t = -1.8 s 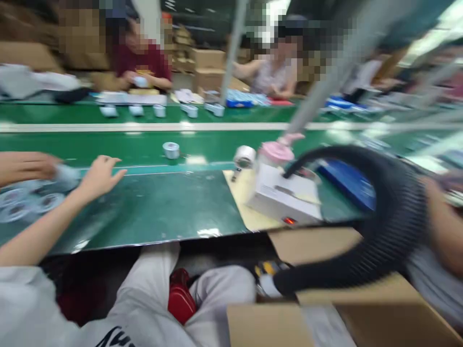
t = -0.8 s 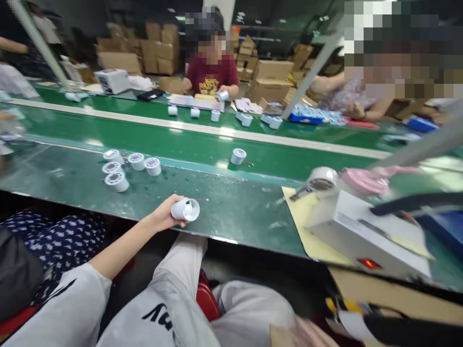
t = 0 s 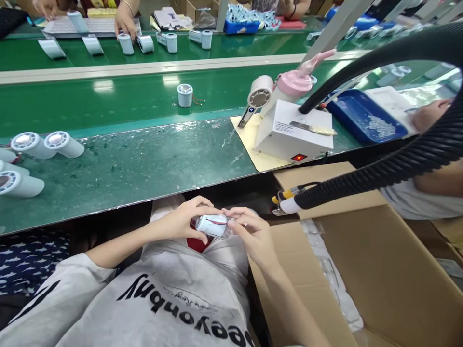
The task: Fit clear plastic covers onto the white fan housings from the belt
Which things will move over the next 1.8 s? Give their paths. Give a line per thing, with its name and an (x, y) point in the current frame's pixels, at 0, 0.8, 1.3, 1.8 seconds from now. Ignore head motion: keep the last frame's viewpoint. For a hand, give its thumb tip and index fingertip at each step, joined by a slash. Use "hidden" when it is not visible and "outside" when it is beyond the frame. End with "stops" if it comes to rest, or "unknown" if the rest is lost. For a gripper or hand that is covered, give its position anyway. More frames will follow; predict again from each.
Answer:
white fan housing: (211, 226) (211, 227) (212, 233) (212, 235)
clear plastic cover: (226, 227) (226, 231) (233, 236) (229, 239)
left hand: (213, 245)/(224, 215) (210, 246)/(220, 210) (206, 255)/(225, 218) (204, 257)/(225, 218)
right hand: (226, 218)/(228, 233) (218, 244)/(220, 226) (223, 245)/(223, 223) (229, 230)/(222, 226)

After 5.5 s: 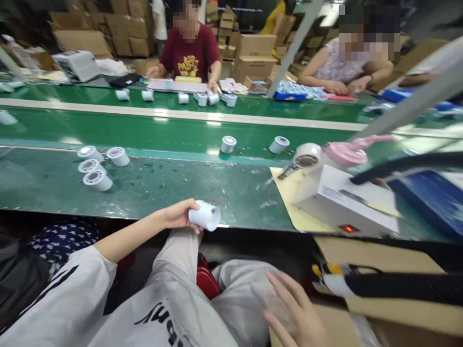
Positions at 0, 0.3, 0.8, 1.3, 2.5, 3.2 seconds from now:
white fan housing: (205, 216) (228, 268) (241, 266) (244, 269) (246, 279) (248, 277)
clear plastic cover: (281, 310) (256, 265) (256, 278) (258, 282) (261, 293) (259, 287)
left hand: (203, 207)/(208, 213) (237, 265)/(239, 267) (237, 288)/(249, 258) (240, 288)/(249, 253) (232, 300)/(259, 269) (235, 293)/(257, 266)
right hand: (268, 300)/(262, 274) (251, 268)/(241, 250) (259, 269)/(260, 285) (247, 293)/(249, 275) (266, 275)/(251, 274) (277, 282)/(240, 271)

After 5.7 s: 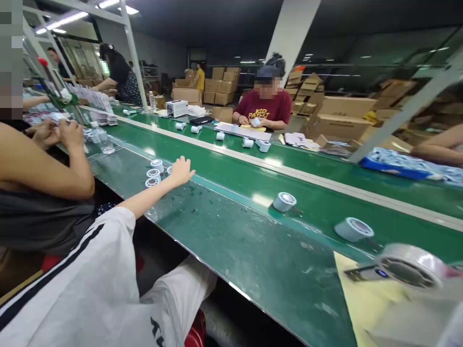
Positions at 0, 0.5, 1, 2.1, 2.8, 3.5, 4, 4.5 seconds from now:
white fan housing: (171, 171) (191, 182) (235, 287) outside outside outside outside outside
left hand: (196, 173)/(192, 166) (195, 178)/(193, 181) (250, 275)/(244, 292) outside outside outside outside outside

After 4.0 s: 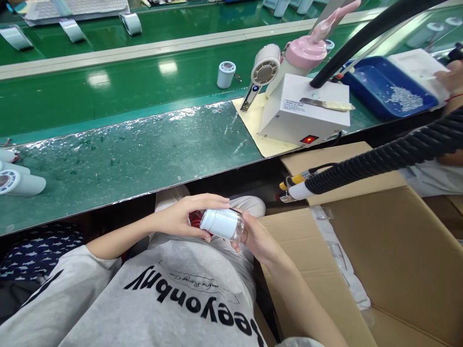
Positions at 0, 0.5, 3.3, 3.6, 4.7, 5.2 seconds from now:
white fan housing: (220, 223) (221, 220) (182, 81) stops
white fan housing: (20, 183) (20, 183) (86, 182) (159, 192) (209, 209) (211, 216)
clear plastic cover: hidden hidden hidden hidden (224, 213) (232, 217)
left hand: (211, 244)/(233, 208) (217, 238)/(231, 206) (78, 175)/(85, 175) (156, 173)/(169, 185) (209, 225)/(216, 193) (207, 239)/(222, 198)

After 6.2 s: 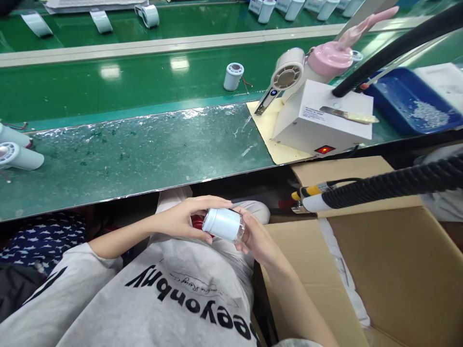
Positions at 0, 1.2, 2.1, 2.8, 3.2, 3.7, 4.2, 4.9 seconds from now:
white fan housing: (223, 224) (205, 200) (216, 222) (214, 228) (219, 231) (236, 231) (219, 224) (224, 220)
clear plastic cover: (239, 228) (269, 229) outside hidden hidden hidden hidden hidden
clear plastic cover: hidden hidden hidden hidden (341, 313) (426, 325) (239, 222) (238, 227)
left hand: (213, 246)/(237, 205) (202, 214)/(207, 189) (221, 224)/(225, 222) (219, 219)/(219, 218) (225, 223)/(227, 228) (250, 222)/(244, 226) (228, 226)/(230, 221) (223, 238)/(232, 207)
right hand: (242, 209)/(229, 218) (305, 228)/(275, 225) outside (348, 289)/(350, 292) (345, 293)/(346, 295) (448, 337)/(413, 332) (235, 227)/(229, 221) (227, 240)/(227, 221)

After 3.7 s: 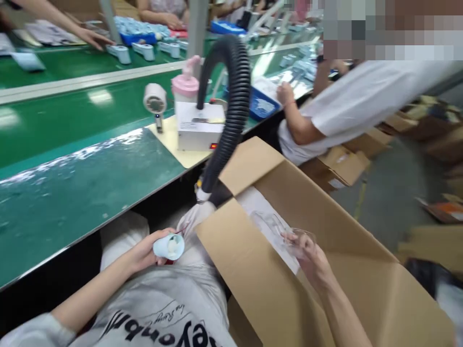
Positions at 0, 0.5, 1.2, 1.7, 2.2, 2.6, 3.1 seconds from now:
white fan housing: (169, 247) (144, 250) (144, 245) (136, 256) (136, 260) (139, 260) (143, 262)
clear plastic cover: (298, 241) (171, 236) (158, 244) (158, 251) (157, 252) (160, 256) (164, 256)
left hand: (176, 232)/(177, 237) (153, 247)/(156, 241) (144, 264)/(155, 227) (140, 281)/(147, 233) (138, 284)/(150, 236) (138, 286)/(147, 240) (137, 286)/(146, 246)
right hand: (302, 243)/(300, 249) (170, 242)/(161, 240) (152, 262)/(148, 244) (147, 270)/(152, 243) (147, 256)/(155, 239) (151, 240)/(159, 244) (154, 230)/(149, 259)

